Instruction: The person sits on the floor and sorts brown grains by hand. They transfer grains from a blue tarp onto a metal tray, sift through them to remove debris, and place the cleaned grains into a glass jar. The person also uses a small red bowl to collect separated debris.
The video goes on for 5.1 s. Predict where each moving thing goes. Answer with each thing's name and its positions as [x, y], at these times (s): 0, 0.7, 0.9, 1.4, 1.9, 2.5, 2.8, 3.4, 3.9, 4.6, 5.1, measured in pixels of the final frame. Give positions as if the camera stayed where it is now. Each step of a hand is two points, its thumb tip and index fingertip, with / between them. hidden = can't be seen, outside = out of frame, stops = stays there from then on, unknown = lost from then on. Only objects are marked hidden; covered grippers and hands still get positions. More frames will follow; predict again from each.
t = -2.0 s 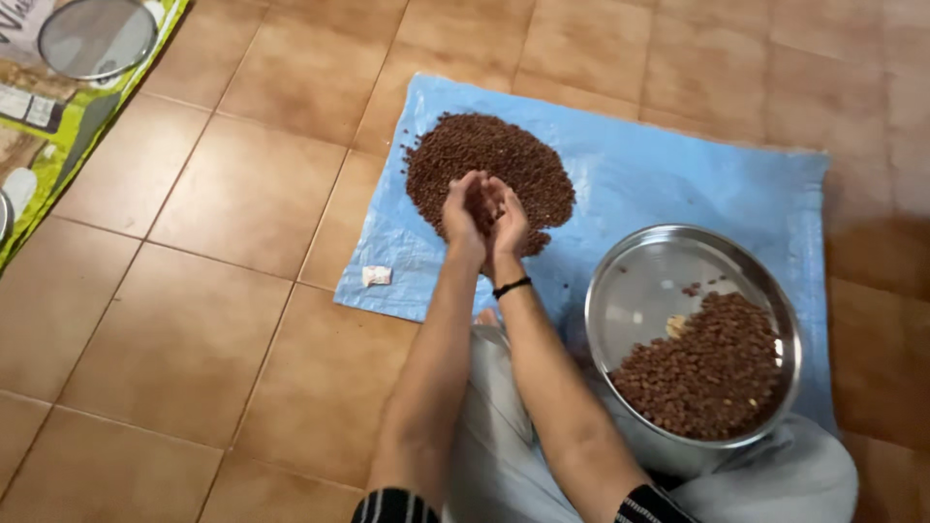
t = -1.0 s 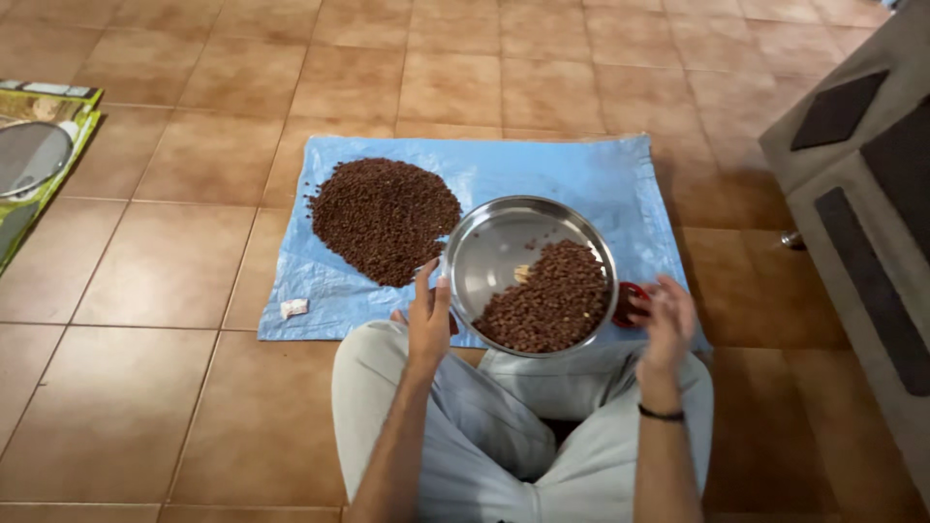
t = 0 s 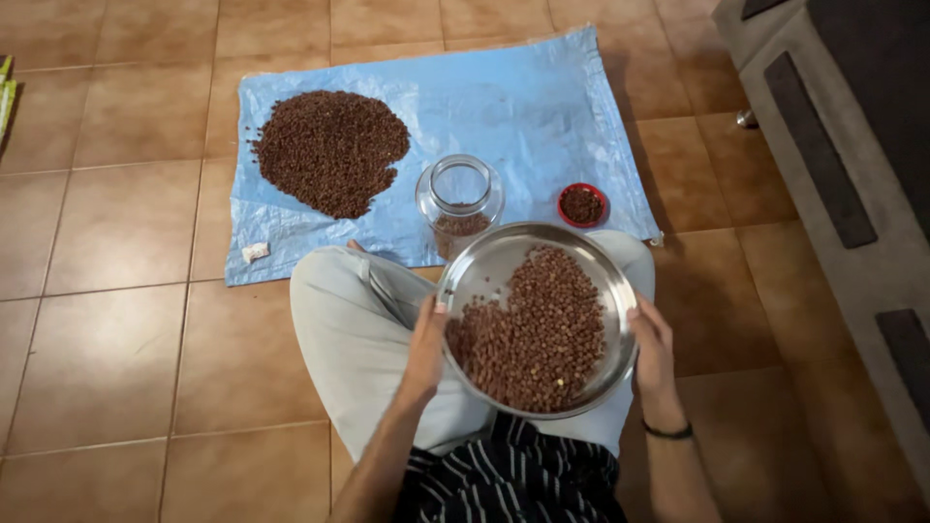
round steel tray: [538, 320] [516, 323] [506, 319] [525, 315] [498, 303] [503, 304] [506, 306] [522, 312] [501, 311] [497, 311] [531, 313]
batch of brown grains: [533, 333] [507, 320] [515, 317] [510, 318] [493, 306] [493, 313] [509, 306] [516, 315] [506, 309] [503, 311] [519, 314]
left hand: [437, 309]/[443, 293] [420, 319]/[429, 302] [418, 318]/[426, 303] [425, 315]/[435, 297] [417, 311]/[426, 295] [419, 315]/[427, 297] [421, 317]/[429, 299] [426, 313]/[433, 298] [416, 306]/[426, 291] [413, 302]/[423, 295] [431, 312]/[437, 307]
right hand: [632, 314]/[622, 291] [610, 314]/[602, 294] [609, 313]/[606, 293] [613, 310]/[606, 291] [556, 303]/[577, 264] [480, 363]/[475, 344] [586, 283]/[590, 260] [603, 289]/[585, 273] [602, 297]/[596, 272] [600, 296]/[596, 274] [610, 294]/[600, 276]

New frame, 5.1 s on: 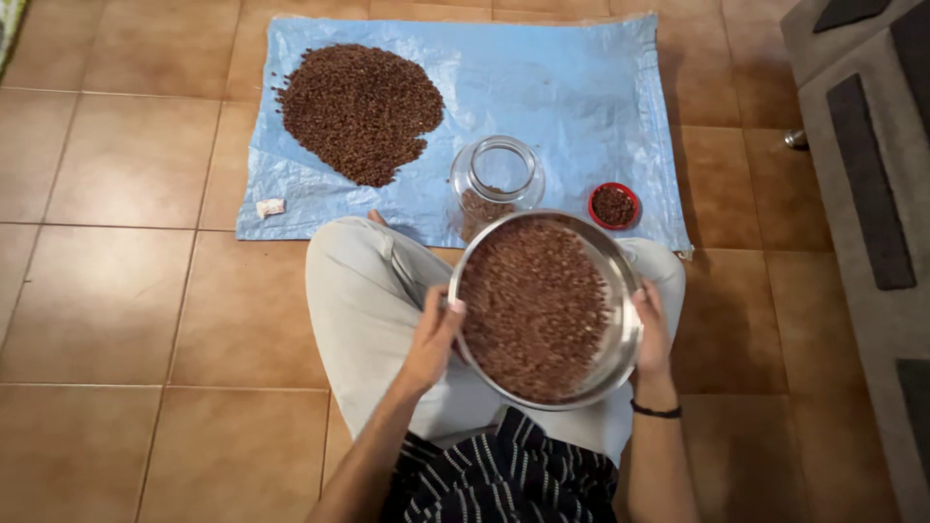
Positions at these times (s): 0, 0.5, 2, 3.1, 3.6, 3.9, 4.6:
round steel tray: [546, 309] [534, 304] [547, 295] [537, 293] [531, 292] [536, 300] [527, 293]
left hand: [443, 295]/[449, 290] [448, 287]/[456, 283] [446, 277]/[451, 258] [432, 274]/[444, 255] [440, 276]/[449, 257] [446, 286]/[455, 267] [436, 289]/[444, 269]
right hand: [628, 299]/[620, 279] [637, 303]/[634, 284] [630, 273]/[612, 256] [626, 276]/[613, 263] [616, 286]/[627, 263] [511, 299]/[531, 252] [542, 303]/[553, 267]

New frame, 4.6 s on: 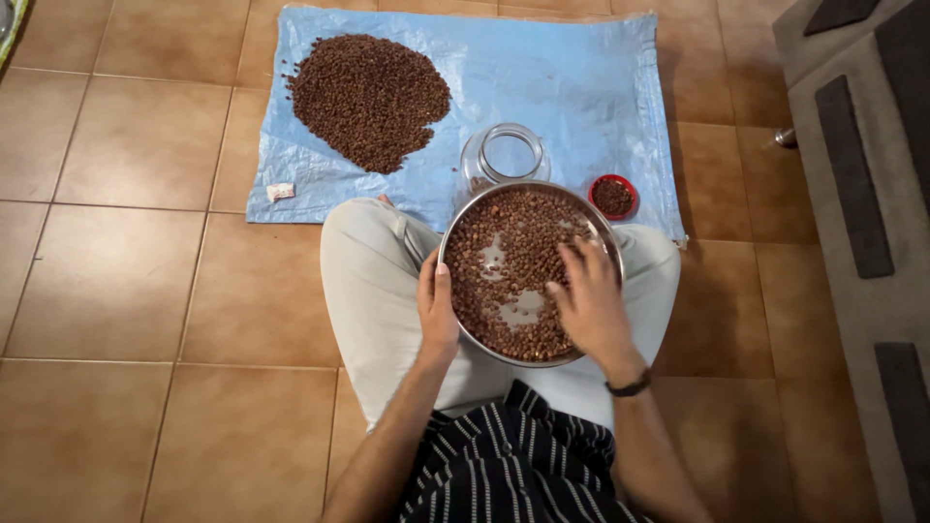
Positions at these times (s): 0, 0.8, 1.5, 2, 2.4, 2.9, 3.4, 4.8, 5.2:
right hand: [546, 282]/[557, 247] [536, 251]/[542, 215] [602, 269]/[608, 249] [619, 257]/[601, 240] [624, 261]/[609, 247] [622, 258]/[607, 240] [618, 258]/[603, 243] [624, 261]/[613, 247] [625, 259]/[611, 244]

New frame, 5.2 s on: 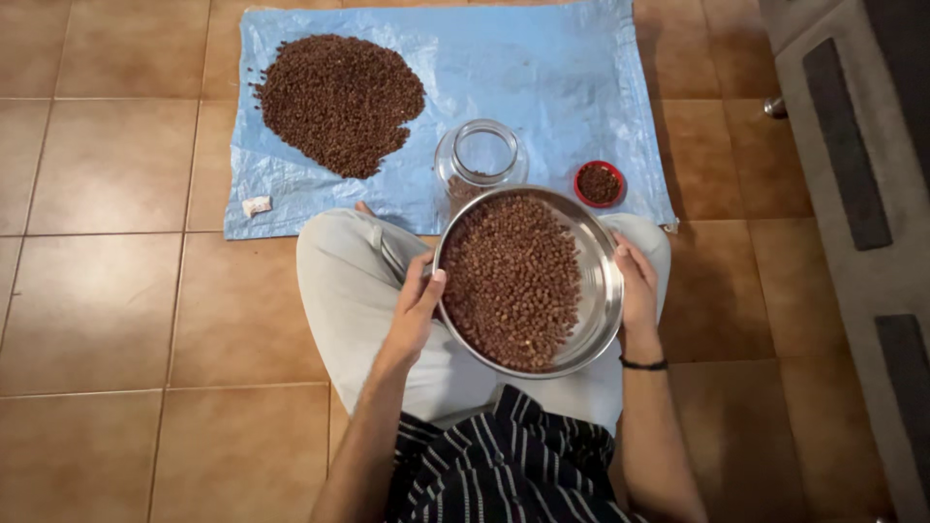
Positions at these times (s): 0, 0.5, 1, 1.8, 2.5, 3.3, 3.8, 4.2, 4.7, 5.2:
batch of brown grains: [510, 283] [502, 286] [503, 299] [510, 299] [510, 306] [514, 294] [519, 295] [514, 294] [511, 288] [523, 296]
right hand: [611, 257]/[597, 242] [608, 258]/[595, 241] [605, 269]/[592, 255] [610, 267]/[594, 256] [548, 288]/[571, 251] [500, 282]/[515, 235] [529, 309]/[519, 289] [496, 306]/[509, 261] [575, 289]/[577, 265] [598, 258]/[586, 242]

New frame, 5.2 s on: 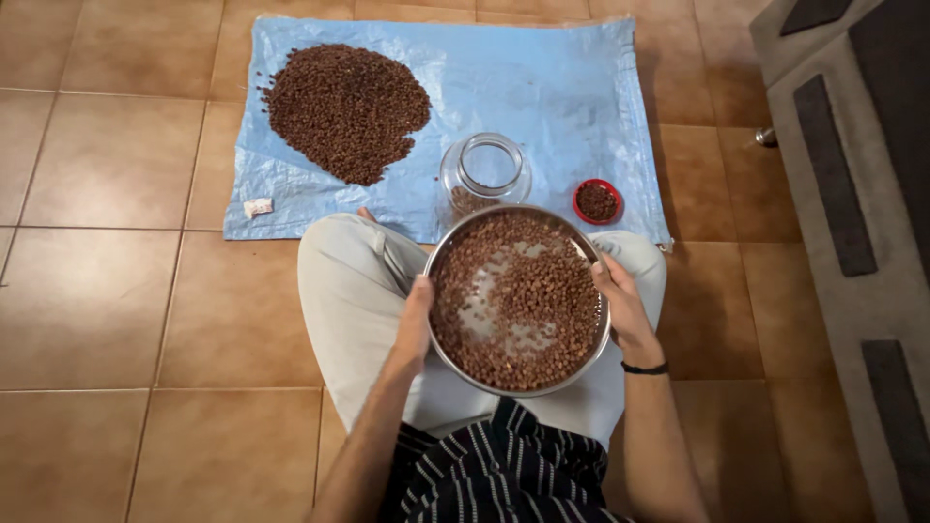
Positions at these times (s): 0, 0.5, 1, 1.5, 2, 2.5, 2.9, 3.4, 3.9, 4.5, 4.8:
round steel tray: [517, 299] [526, 296] [515, 295] [522, 289] [511, 286] [511, 290] [529, 296] [515, 315] [526, 295] [530, 318] [534, 318]
batch of brown grains: [522, 299] [525, 296] [519, 293] [523, 287] [512, 285] [498, 291] [516, 291] [506, 292] [501, 281] [506, 315] [507, 313]
left hand: [418, 282]/[443, 269] [445, 293]/[453, 274] [435, 293]/[444, 276] [444, 297]/[449, 280] [427, 293]/[436, 277] [411, 281]/[436, 273] [424, 285]/[437, 271] [417, 278]/[441, 274] [435, 275]/[451, 256] [443, 274]/[465, 260] [443, 276]/[461, 263]
right hand: [596, 265]/[585, 249] [517, 286]/[548, 252] [531, 315]/[523, 301] [522, 302]/[531, 270] [587, 288]/[584, 273] [598, 274]/[582, 258] [612, 282]/[597, 262] [607, 292]/[594, 268] [623, 280]/[603, 261] stops

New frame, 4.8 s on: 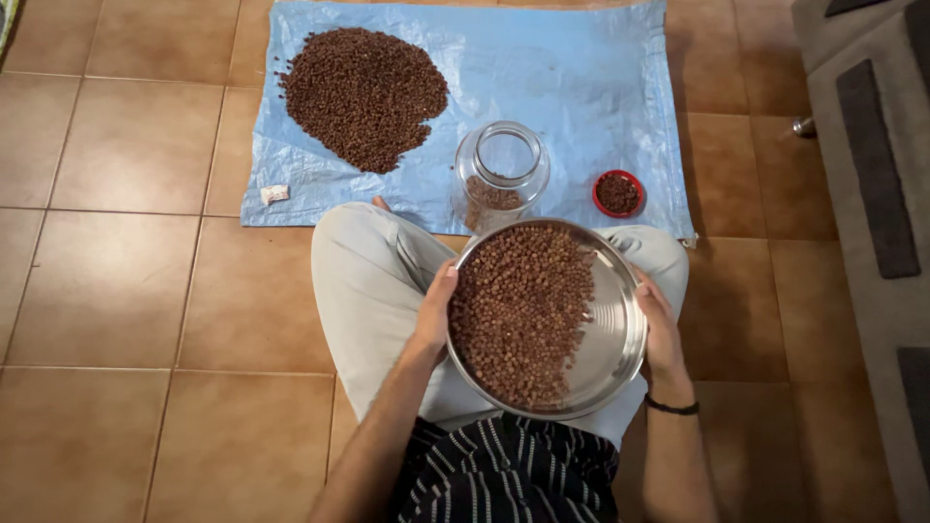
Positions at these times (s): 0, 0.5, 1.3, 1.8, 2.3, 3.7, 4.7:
round steel tray: [546, 318] [543, 299] [568, 307] [571, 318] [573, 321] [278, 241] [267, 215]
batch of brown grains: [519, 312] [518, 298] [527, 307] [531, 326] [535, 330] [260, 277] [250, 247]
left hand: [453, 273]/[473, 259] [449, 274]/[464, 262] [474, 295]/[486, 279] [479, 301]/[492, 281] [482, 304]/[493, 284] [172, 300]/[195, 263] [170, 271]/[185, 251]
right hand: [646, 283]/[620, 261] [601, 301]/[626, 262] [532, 299]/[561, 245] [513, 298]/[537, 246] [521, 296]/[538, 244] [396, 257]/[388, 245] [372, 245]/[372, 236]

